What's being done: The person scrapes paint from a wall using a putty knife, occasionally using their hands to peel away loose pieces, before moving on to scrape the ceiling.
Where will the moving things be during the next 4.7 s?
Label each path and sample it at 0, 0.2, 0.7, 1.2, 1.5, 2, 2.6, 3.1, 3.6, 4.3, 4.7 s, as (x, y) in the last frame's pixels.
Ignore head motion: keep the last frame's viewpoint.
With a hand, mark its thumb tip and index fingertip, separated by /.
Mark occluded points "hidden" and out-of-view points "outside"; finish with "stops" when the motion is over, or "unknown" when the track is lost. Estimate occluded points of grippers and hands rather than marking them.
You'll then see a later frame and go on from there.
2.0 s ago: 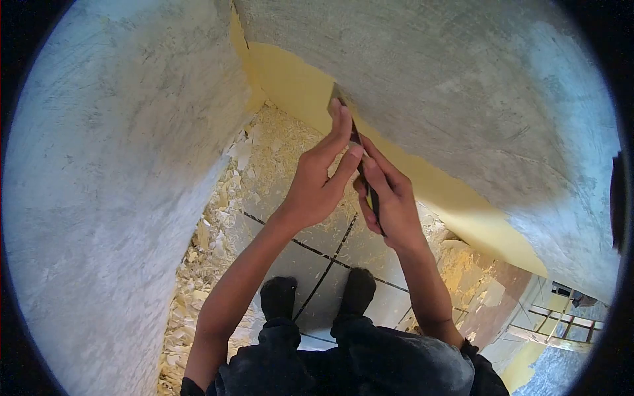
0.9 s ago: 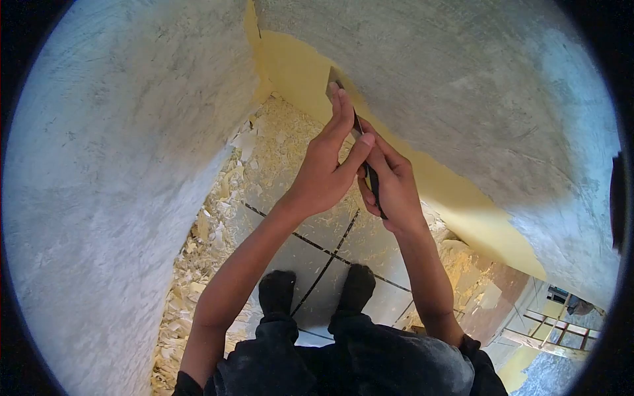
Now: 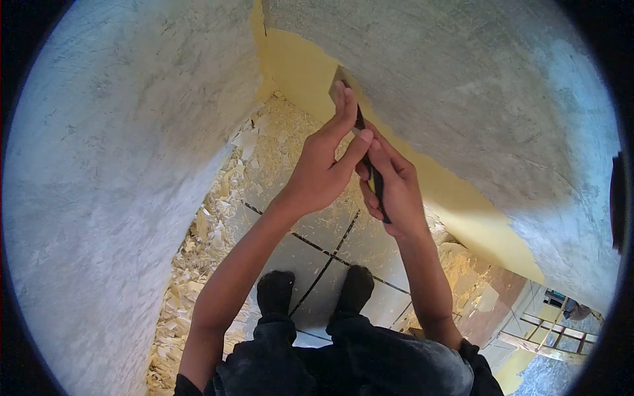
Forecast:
putty knife with black and yellow handle: (364, 139) (363, 137) (371, 146) (365, 140) (362, 139) (364, 137) (362, 134) (360, 129) (368, 141) (355, 128) (361, 133)
right hand: (375, 144)/(362, 127) (378, 142)/(365, 128) (386, 148)/(370, 134) (382, 139)/(361, 125) (379, 137)/(359, 126) (383, 139)/(362, 128) (375, 137)/(358, 123) (374, 127)/(354, 118) (384, 140)/(362, 130) (371, 124)/(346, 116) (376, 133)/(354, 126)

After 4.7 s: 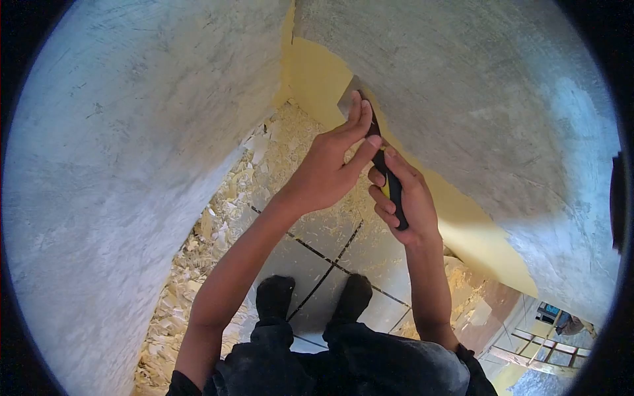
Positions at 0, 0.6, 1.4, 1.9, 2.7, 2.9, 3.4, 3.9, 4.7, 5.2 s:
putty knife with black and yellow handle: (377, 147) (373, 144) (371, 142) (370, 144) (392, 141) (388, 139) (379, 131) (373, 122) (370, 114) (369, 117)
left hand: (375, 138)/(362, 96) (372, 136)/(361, 99) (365, 125)/(360, 95) (365, 123)/(357, 93) (406, 144)/(393, 95) (397, 133)/(381, 84) (391, 131)/(377, 79) (388, 124)/(373, 74) unknown
right hand: (392, 148)/(370, 140) (387, 143)/(366, 135) (388, 142)/(365, 132) (385, 145)/(362, 141) (398, 144)/(389, 127) (391, 149)/(382, 131) (385, 150)/(380, 132) (378, 140)/(374, 118) (373, 133)/(373, 111) (375, 134)/(374, 110)

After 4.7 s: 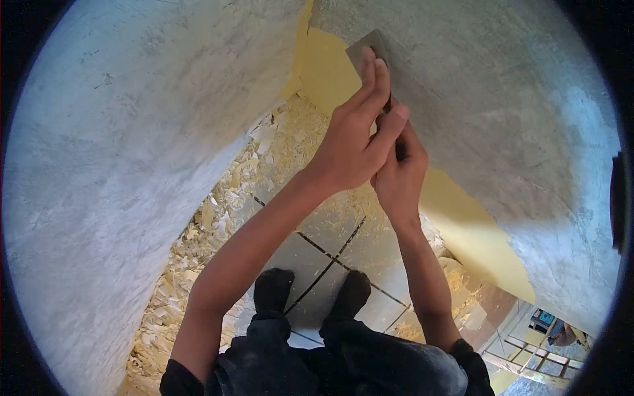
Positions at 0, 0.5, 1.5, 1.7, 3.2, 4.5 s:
putty knife with black and yellow handle: (382, 109) (382, 111) (374, 103) (372, 101) (361, 88) (362, 170)
right hand: (385, 127)/(385, 106) (387, 128)/(387, 105) (377, 126)/(379, 98) (369, 128)/(370, 105) (359, 114)/(364, 91) (362, 189)/(369, 158)

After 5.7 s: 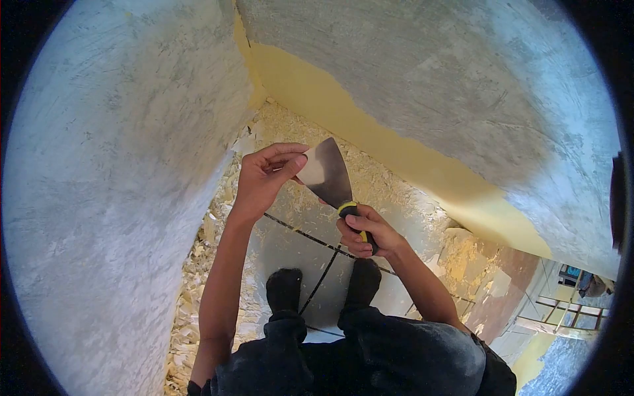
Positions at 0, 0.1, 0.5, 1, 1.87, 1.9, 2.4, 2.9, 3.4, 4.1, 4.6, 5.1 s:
putty knife with black and yellow handle: (340, 196) (338, 196) (334, 198) (340, 195) (372, 183) (375, 184) (420, 193) (427, 183) (372, 200) (329, 159) (340, 128) (364, 134)
left hand: (304, 161)/(304, 150) (299, 157)/(300, 145) (294, 154)/(295, 139) (316, 168)/(314, 150) (357, 159)/(349, 126) (362, 164)/(352, 128) (425, 199)/(413, 150) (421, 204)/(418, 152) (368, 170)/(358, 146) (334, 134)/(357, 127) (333, 149)/(325, 127) (330, 146)/(324, 132)
right hand: (348, 215)/(352, 225) (347, 214)/(349, 224) (342, 220)/(335, 223) (352, 222)/(336, 198) (378, 196)/(367, 179) (380, 197)/(370, 177) (427, 207)/(418, 191) (436, 197)/(428, 180) (387, 250)/(384, 201) (281, 193)/(284, 165) (289, 129)/(300, 109) (326, 132)/(341, 127)

